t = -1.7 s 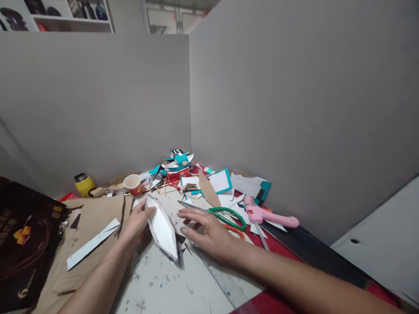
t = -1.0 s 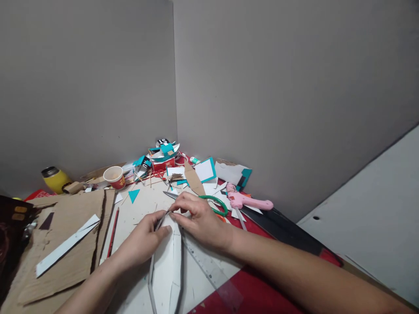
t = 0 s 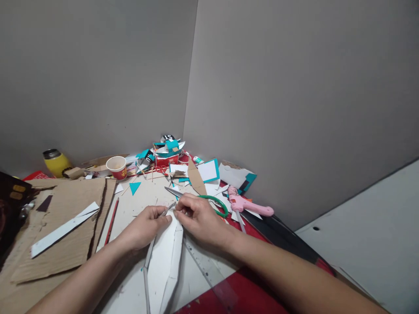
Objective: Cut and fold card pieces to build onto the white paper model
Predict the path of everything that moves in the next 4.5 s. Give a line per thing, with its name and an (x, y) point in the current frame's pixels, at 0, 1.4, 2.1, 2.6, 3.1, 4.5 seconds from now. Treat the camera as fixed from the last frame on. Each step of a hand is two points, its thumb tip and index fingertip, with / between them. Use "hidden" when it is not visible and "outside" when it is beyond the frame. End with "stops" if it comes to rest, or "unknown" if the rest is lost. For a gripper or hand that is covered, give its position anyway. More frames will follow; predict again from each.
white paper boat model: (164, 264) (134, 236) (124, 260) stops
pointed white card piece: (163, 259) (155, 191) (123, 191) (93, 197) (36, 204) (53, 202)
green and orange scissors: (204, 203) (204, 203) (196, 204) (196, 200) hidden (202, 248)
left hand: (180, 217)/(178, 223) (145, 197)/(144, 190) (166, 199)/(164, 200) (161, 206)/(159, 208) (136, 206)/(138, 224) (145, 204)/(148, 229)
right hand: (180, 211)/(180, 218) (190, 180)/(195, 182) (216, 214)/(208, 209) (207, 214)/(203, 207) unknown

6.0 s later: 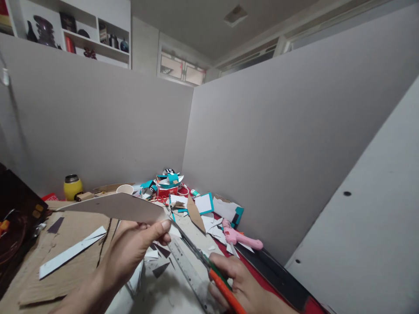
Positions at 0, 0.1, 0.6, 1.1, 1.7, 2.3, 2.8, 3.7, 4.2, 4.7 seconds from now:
white paper boat model: (134, 281) (134, 281) (134, 281) (134, 281) (134, 281) (134, 281) (134, 281) (134, 264) (134, 255) (140, 238)
pointed white card piece: (115, 207) (115, 207) (109, 205) (115, 211) (101, 201) (130, 244) (162, 228) (134, 258) (134, 253) (138, 238)
green and orange scissors: (208, 264) (210, 265) (205, 259) (205, 263) (203, 242) (205, 231) stops
left hand: (170, 220)/(169, 239) (171, 220)/(170, 241) (164, 217)/(165, 233) (168, 217)/(167, 235) (153, 202)/(153, 210) (166, 214)/(175, 208) (139, 217)/(135, 217) (136, 229)/(131, 232) (138, 219)/(137, 221) (140, 200)/(145, 205)
right hand: (205, 288)/(220, 292) (205, 288)/(220, 291) (208, 284)/(209, 282) (205, 287)/(209, 289) (197, 252)/(208, 260) (172, 225)/(164, 224) (171, 209)/(174, 207) (138, 230)/(140, 224) (138, 226)/(143, 224) (143, 214)/(146, 206)

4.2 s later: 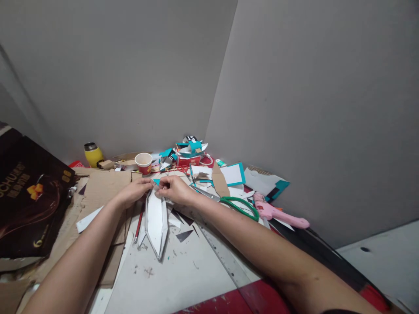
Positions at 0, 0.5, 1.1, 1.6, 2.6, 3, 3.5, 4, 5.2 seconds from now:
white paper boat model: (156, 223) (162, 211) (171, 208) (173, 210) (173, 217) (173, 212) (166, 200) (165, 202) (173, 213)
pointed white card piece: (155, 219) (159, 206) (162, 206) (164, 208) (169, 213) (166, 208) (158, 199) (158, 200) (167, 210)
left hand: (157, 188)/(156, 190) (157, 169)/(164, 174) (161, 173)/(176, 182) (162, 173)/(175, 184) (165, 176)/(170, 176) (163, 174)/(173, 178) (153, 170)/(165, 174) (157, 172)/(171, 177) (165, 174)/(176, 177)
right hand: (158, 194)/(162, 193) (162, 183)/(164, 175) (170, 173)/(171, 175) (171, 175)/(176, 177) (171, 179)/(172, 174) (169, 175)/(171, 170) (163, 202)/(163, 208) (169, 176)/(170, 175) (173, 167)/(171, 168)

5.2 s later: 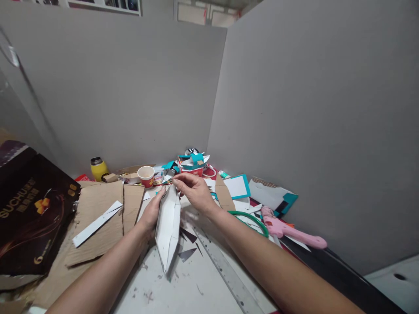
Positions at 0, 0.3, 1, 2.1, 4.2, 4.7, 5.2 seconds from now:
white paper boat model: (168, 229) (167, 228) (172, 229) (170, 227) (172, 229) (166, 221) (156, 206)
pointed white card piece: (168, 225) (167, 225) (172, 225) (169, 224) (171, 226) (165, 218) (155, 204)
left hand: (166, 188)/(177, 190) (164, 187)/(177, 190) (165, 192)/(167, 187) (163, 189)/(166, 185) (164, 190)/(169, 188) (158, 185)/(164, 186) (142, 178)/(155, 184)
right hand: (173, 181)/(171, 181) (173, 187)/(170, 185) (174, 189)/(171, 192) (171, 189)/(171, 194) (171, 190)/(164, 189) (171, 186)/(167, 181) (162, 214)/(165, 212)

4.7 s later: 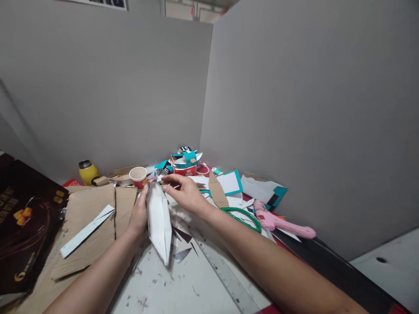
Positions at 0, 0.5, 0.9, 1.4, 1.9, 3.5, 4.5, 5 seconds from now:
white paper boat model: (159, 224) (148, 209) (164, 180) (167, 176) (171, 194) (161, 217) stops
pointed white card piece: (158, 221) (148, 207) (164, 180) (167, 175) (171, 194) (161, 216) stops
left hand: (149, 187)/(157, 188) (132, 181)/(147, 186) (143, 180)/(155, 182) (167, 194)/(165, 196) (153, 192)/(153, 192) (152, 189)/(160, 186) (158, 193)/(163, 188) unknown
right hand: (163, 187)/(158, 183) (155, 217)/(158, 215) (167, 191)/(167, 184) (170, 187)/(172, 182) (189, 165)/(196, 152) (161, 196)/(158, 188) (162, 193)/(157, 190) (165, 189)/(163, 185)

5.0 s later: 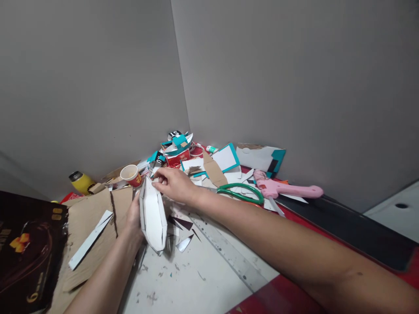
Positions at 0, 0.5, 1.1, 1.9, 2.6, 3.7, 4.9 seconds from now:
white paper boat model: (153, 216) (156, 211) (158, 216) (150, 210) (154, 226) (155, 232) (163, 223)
pointed white card piece: (153, 215) (156, 209) (158, 215) (156, 219) (154, 224) (155, 230) (162, 222)
right hand: (154, 185)/(152, 182) (155, 190)/(152, 189) (155, 186)/(151, 192) (148, 186)/(137, 181) (149, 185)/(140, 185) (149, 189)/(139, 185) (148, 185)/(144, 187)

